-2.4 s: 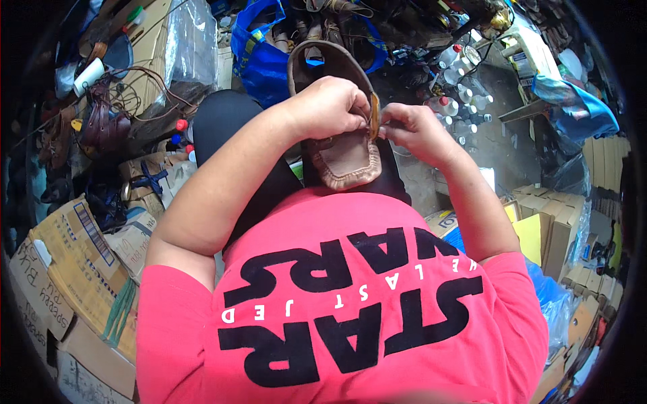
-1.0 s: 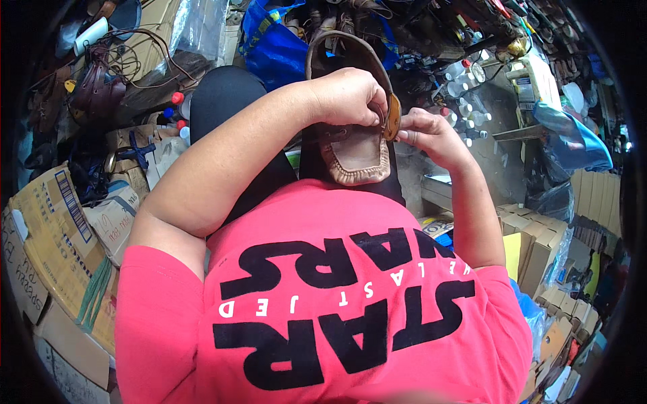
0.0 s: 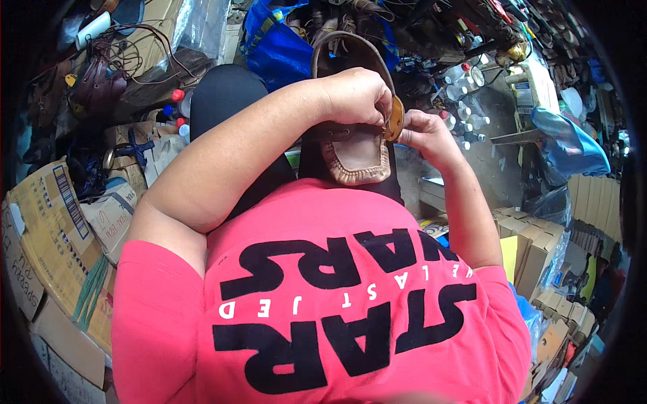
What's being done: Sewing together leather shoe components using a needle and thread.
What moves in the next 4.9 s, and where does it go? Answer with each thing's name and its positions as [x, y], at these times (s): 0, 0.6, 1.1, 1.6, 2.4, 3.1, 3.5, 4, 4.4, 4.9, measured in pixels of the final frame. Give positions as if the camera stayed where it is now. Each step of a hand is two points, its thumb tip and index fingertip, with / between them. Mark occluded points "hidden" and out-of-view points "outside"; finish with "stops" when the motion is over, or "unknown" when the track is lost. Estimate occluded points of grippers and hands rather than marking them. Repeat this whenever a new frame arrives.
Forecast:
brown leather moccasin shoe upper: [352, 129] [351, 129] [322, 121] [321, 121] [324, 118] [315, 109] [313, 114] [313, 107] [324, 107] [324, 109]
tan waxed sewing thread: hidden hidden hidden hidden [324, 124] [315, 131] [292, 108] [269, 130] [385, 107] [390, 135]
left hand: [375, 124]/[382, 117] [374, 123]/[382, 116] [326, 113]/[338, 103] [329, 117]/[334, 107] [306, 133]/[311, 127] [299, 139]/[301, 138] [261, 73]/[270, 81] [208, 87]/[199, 76] [325, 114]/[318, 104] [325, 117]/[317, 108]
right hand: [392, 135]/[390, 130] [394, 130]/[388, 125] [367, 128]/[368, 123] [356, 121]/[362, 118] [338, 134]/[325, 86] [339, 125]/[331, 84] [328, 127]/[314, 83] [347, 133]/[350, 99] [473, 98]/[468, 97] [489, 107]/[489, 90]

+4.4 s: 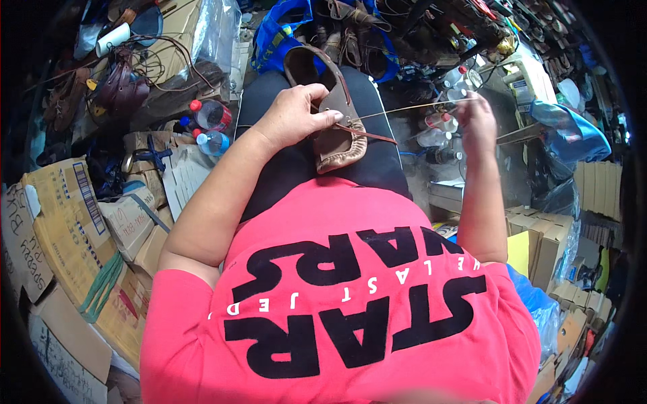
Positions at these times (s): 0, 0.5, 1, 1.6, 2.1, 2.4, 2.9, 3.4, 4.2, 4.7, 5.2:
brown leather moccasin shoe upper: [334, 111] [334, 112] [334, 111] [335, 113] [339, 112] [344, 126] [340, 125] [321, 113] [327, 112] stops
tan waxed sewing thread: [389, 111] [396, 135] [350, 123] [341, 116] [252, 124] [252, 121] [244, 125] [265, 99] [308, 156] [383, 155] [277, 118]
left hand: [335, 116]/[328, 108] [336, 117]/[328, 111] [334, 121]/[325, 114] [321, 123]/[344, 107] [333, 120]/[348, 106] [343, 114]/[343, 109] [326, 109]/[330, 109] [103, 106]/[103, 101] [294, 183]/[276, 176] [384, 98]/[396, 90] [146, 146]/[144, 139]
right hand: [469, 95]/[465, 95] [483, 98]/[481, 83] [372, 124]/[365, 116] [367, 122]/[364, 118] [358, 121]/[357, 102] [352, 130]/[345, 87] [357, 124]/[362, 98] [357, 126]/[340, 94] [348, 134]/[336, 125] [407, 113]/[402, 101] [482, 145]/[468, 149]

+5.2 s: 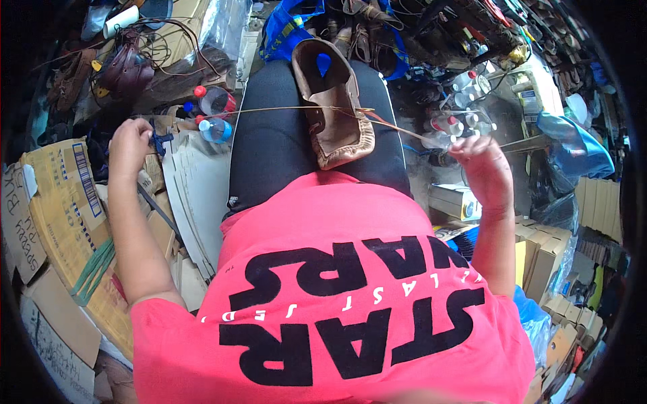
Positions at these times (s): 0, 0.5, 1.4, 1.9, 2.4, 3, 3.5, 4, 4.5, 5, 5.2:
brown leather moccasin shoe upper: [334, 106] [334, 106] [339, 108] [335, 98] [330, 95] [325, 92] [332, 82] [332, 82] [329, 91] [327, 91] [332, 95]
tan waxed sewing thread: [283, 108] [325, 108] [309, 100] [295, 97] [292, 122] [340, 149] [367, 91] [335, 118] [289, 92] [288, 76] [294, 76]
steel sewing needle: hidden hidden hidden hidden hidden hidden hidden hidden [269, 134] [264, 123] [264, 113]
steel sewing needle: hidden hidden hidden hidden hidden hidden hidden hidden hidden [363, 92] [376, 101]
left hand: [148, 129]/[147, 122] [301, 111]/[280, 119] [277, 87]/[249, 99] [248, 91]/[237, 100] [255, 145]/[248, 143] [330, 222]/[330, 209] [335, 104]/[354, 88] [320, 146]/[314, 140] [220, 90]/[221, 100] [236, 25]/[232, 49] [244, 20]/[238, 42]
right hand: [488, 152]/[473, 155] [384, 142]/[390, 129] [412, 141]/[429, 156] [464, 173]/[465, 174] [387, 128]/[390, 120] [370, 130]/[357, 123] [393, 96]/[376, 99] [350, 131]/[340, 139] [397, 109]/[393, 100] [390, 127]/[389, 149] [419, 133]/[413, 154]

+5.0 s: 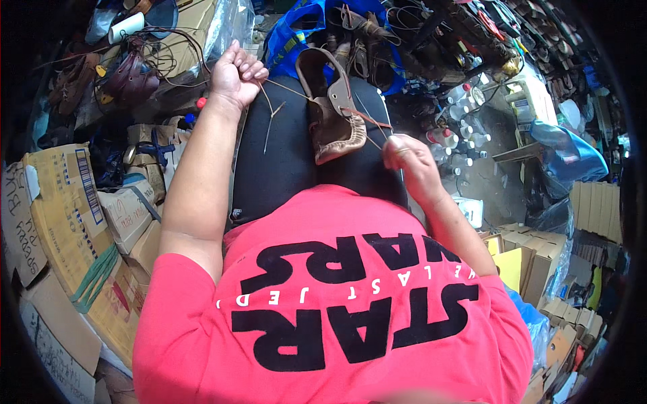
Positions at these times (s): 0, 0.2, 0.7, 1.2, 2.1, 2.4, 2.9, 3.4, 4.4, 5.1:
brown leather moccasin shoe upper: [331, 106] [335, 111] [339, 126] [337, 106] [337, 108] [338, 111] [347, 134] [350, 135] [363, 131] [368, 39]
tan waxed sewing thread: [291, 91] [297, 90] [383, 148] [267, 93] [268, 98] [268, 100] [270, 94] [270, 94] [288, 89] [362, 93]
steel sewing needle: [365, 108] [376, 116] hidden hidden hidden hidden hidden hidden hidden hidden
left hand: [241, 38]/[238, 61] [248, 33]/[243, 55] [356, 111]/[338, 84] [351, 118]/[350, 100] [352, 121]/[354, 110] [353, 123]/[353, 113] [361, 135]/[364, 116] [365, 127]/[368, 118] [363, 121]/[362, 115] [355, 127]/[338, 117]
right hand: [390, 142]/[389, 163] [418, 147]/[412, 167] [421, 173]/[417, 154] [364, 131]/[360, 121] [357, 134]/[359, 132] [357, 138]/[360, 136] [384, 196]/[390, 186] [388, 146]/[389, 146] [401, 122]/[384, 114] [385, 66]/[380, 61]

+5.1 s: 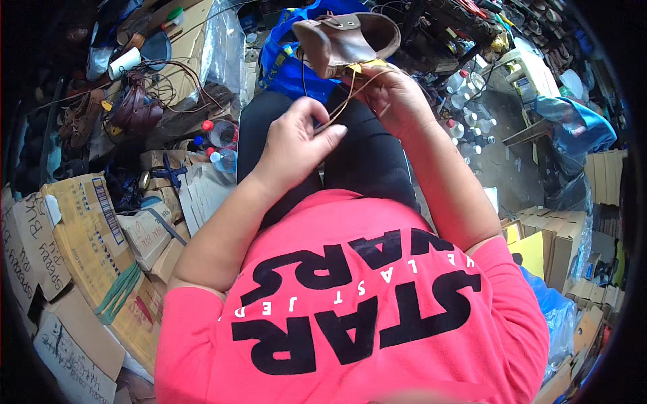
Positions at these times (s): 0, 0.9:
brown leather moccasin shoe upper: [346, 42] [325, 132]
tan waxed sewing thread: [349, 96] [271, 141]
left hand: [344, 130]/[328, 123] [174, 161]/[167, 159]
right hand: [366, 66]/[361, 61] [351, 114]/[356, 116]

